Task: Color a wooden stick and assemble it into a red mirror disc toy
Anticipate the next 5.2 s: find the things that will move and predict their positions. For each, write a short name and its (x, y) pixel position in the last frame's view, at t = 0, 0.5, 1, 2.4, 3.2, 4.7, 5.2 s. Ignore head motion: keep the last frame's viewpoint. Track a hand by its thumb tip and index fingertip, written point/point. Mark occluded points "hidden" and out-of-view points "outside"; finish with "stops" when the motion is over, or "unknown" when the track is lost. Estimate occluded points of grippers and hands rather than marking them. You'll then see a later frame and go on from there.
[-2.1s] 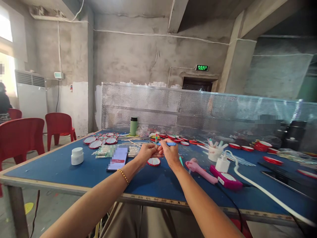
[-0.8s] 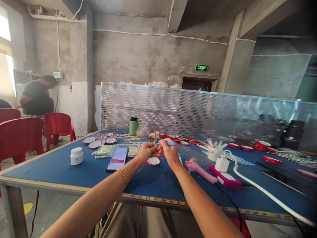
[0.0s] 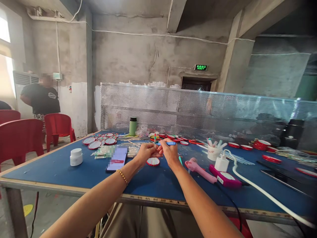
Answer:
wooden stick with red and green bands: (155, 140) (155, 140) (154, 140) (155, 140) (155, 140) (157, 141) (156, 157)
blue marker: (167, 143) (167, 143) (167, 143) (168, 143) (168, 143) (172, 142) (179, 161)
left hand: (162, 148)/(159, 151) (162, 147)/(158, 150) (162, 148)/(158, 151) (162, 148)/(159, 151) (162, 148)/(159, 151) (163, 148)/(161, 149) (163, 165)/(161, 167)
right hand: (160, 141)/(161, 145) (160, 141)/(160, 145) (160, 142)/(161, 145) (161, 141)/(161, 145) (160, 141)/(160, 146) (164, 136)/(164, 142) (170, 154)/(167, 153)

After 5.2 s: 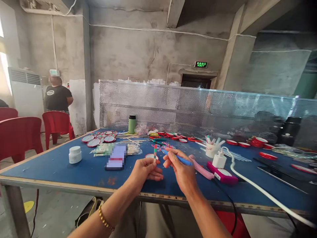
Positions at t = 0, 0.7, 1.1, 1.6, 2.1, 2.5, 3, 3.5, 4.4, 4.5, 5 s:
wooden stick with red and green bands: (155, 155) (158, 158) stops
blue marker: (178, 158) (181, 168) (179, 172) (177, 172) stops
left hand: (162, 162)/(160, 164) (165, 165)/(163, 172) (165, 167)/(164, 176) (165, 168)/(163, 176) stops
right hand: (169, 152)/(166, 150) (170, 161)/(168, 163) (169, 164)/(167, 169) (166, 164)/(164, 169) stops

